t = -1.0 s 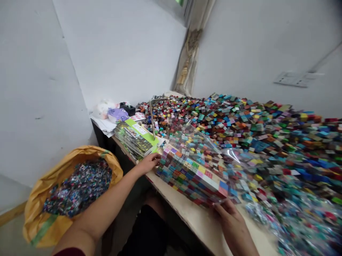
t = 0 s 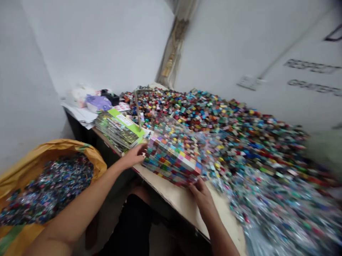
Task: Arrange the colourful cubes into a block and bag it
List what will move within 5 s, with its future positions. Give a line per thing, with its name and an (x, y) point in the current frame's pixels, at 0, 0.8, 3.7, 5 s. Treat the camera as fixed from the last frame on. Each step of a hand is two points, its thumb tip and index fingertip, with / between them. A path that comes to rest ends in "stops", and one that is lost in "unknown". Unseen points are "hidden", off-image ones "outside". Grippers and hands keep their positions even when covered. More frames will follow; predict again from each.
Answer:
left hand: (145, 157)/(151, 145) (156, 151)/(153, 134) (153, 170)/(152, 157) (156, 169)/(152, 158)

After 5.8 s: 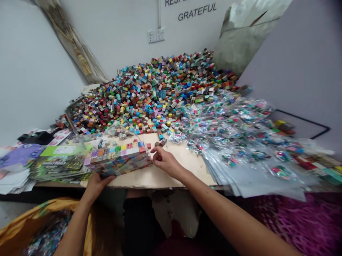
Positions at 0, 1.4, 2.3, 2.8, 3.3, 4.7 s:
block of colourful cubes: (119, 159) (126, 158) (123, 161) (126, 158) (133, 162) (130, 166)
clear plastic bag: (118, 149) (129, 148) (125, 152) (127, 151) (133, 152) (135, 167)
left hand: (115, 175)/(111, 168) (112, 177)/(109, 164) (109, 174)/(103, 159) (116, 174)/(114, 165) (122, 186)/(116, 170) (115, 192)/(117, 195)
right hand: (155, 163)/(151, 154) (142, 168)/(142, 159) (142, 165)/(143, 145) (142, 168)/(141, 157) (151, 174)/(149, 152) (145, 196)/(134, 191)

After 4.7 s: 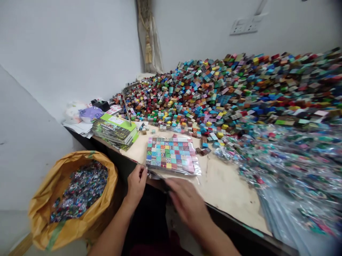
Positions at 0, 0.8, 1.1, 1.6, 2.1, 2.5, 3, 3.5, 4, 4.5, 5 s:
clear plastic bag: (171, 159) (169, 158) (173, 157) (181, 161) (175, 159) (164, 154) (170, 155) (174, 158) (173, 159) (166, 161) (154, 169)
left hand: (146, 170)/(145, 173) (186, 191)/(197, 184) (189, 182)/(197, 175) (160, 178)/(159, 169) (146, 167)/(149, 168) (143, 171)/(144, 172) (142, 138)/(142, 139) (140, 137)/(139, 138) (162, 197)/(156, 189) (149, 179)/(150, 186) (157, 203)/(164, 196)
right hand: (176, 189)/(166, 179) (200, 179)/(201, 178) (199, 183)/(197, 188) (199, 195)/(194, 190) (156, 173)/(150, 163) (152, 172)/(147, 166) (165, 179)/(158, 176) (173, 186)/(166, 180) (160, 179)/(153, 174) (148, 174)/(142, 167) (179, 201)/(184, 187)

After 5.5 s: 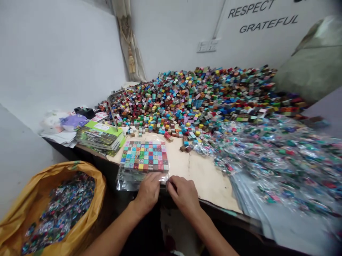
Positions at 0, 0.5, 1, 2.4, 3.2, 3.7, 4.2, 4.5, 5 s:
block of colourful cubes: (144, 156) (153, 153) (161, 155) (160, 159) (160, 159) (160, 159) (160, 159) (160, 159) (164, 156)
clear plastic bag: (143, 164) (151, 162) (157, 165) (155, 167) (165, 174) (155, 176) (157, 174) (160, 174) (160, 171)
left hand: (159, 183)/(168, 175) (168, 178)/(175, 172) (172, 193)/(182, 184) (130, 181)/(122, 172) (138, 189)/(143, 193) (129, 201)/(129, 198) (167, 209)/(178, 201) (165, 211)/(177, 202) (180, 183)/(188, 178)
right hand: (170, 182)/(170, 186) (176, 192)/(177, 199) (190, 166)/(190, 172) (151, 211)/(142, 206) (143, 181)/(137, 173) (145, 202)/(134, 195) (184, 202)/(186, 187) (188, 195)/(186, 194) (185, 203)/(183, 211)

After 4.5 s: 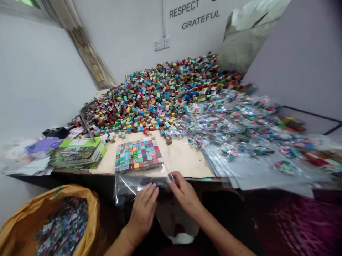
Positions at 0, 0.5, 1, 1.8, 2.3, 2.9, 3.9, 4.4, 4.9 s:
block of colourful cubes: (138, 155) (143, 152) (145, 152) (144, 154) (143, 151) (140, 152) (137, 152) (140, 153) (140, 153)
left hand: (154, 202)/(161, 189) (163, 172)/(169, 164) (168, 173)/(174, 164) (126, 199)/(118, 192) (123, 191)/(126, 199) (141, 190)/(144, 199) (142, 192)/(145, 202) (161, 187)/(166, 184) unknown
right hand: (170, 179)/(169, 179) (168, 188)/(169, 196) (172, 184)/(176, 193) (139, 191)/(129, 183) (125, 178)/(122, 169) (141, 173)/(135, 167) (124, 182)/(118, 179) (155, 181)/(148, 169) (158, 181)/(155, 163)

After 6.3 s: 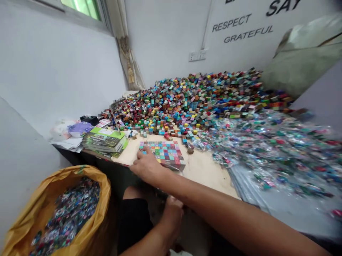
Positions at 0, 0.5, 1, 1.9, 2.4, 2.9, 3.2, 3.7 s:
block of colourful cubes: (162, 154) (170, 137) (167, 147) (167, 148) (167, 149) (166, 150) stops
clear plastic bag: (162, 157) (168, 126) (167, 136) (168, 142) (167, 142) (166, 143) (164, 142) (164, 142)
left hand: (187, 190)/(189, 195) (134, 113)/(131, 119) (140, 115)/(134, 119) (153, 161)/(150, 151) (153, 161)/(152, 152) (152, 163)/(149, 153) (148, 161)/(139, 153) (269, 190)/(272, 179)
right hand: (136, 168)/(137, 171) (198, 96)/(196, 99) (195, 114)/(201, 123) (188, 147)/(181, 138) (187, 145)/(180, 138) (185, 151)/(179, 142) (201, 162)/(201, 148) outside/(336, 195)

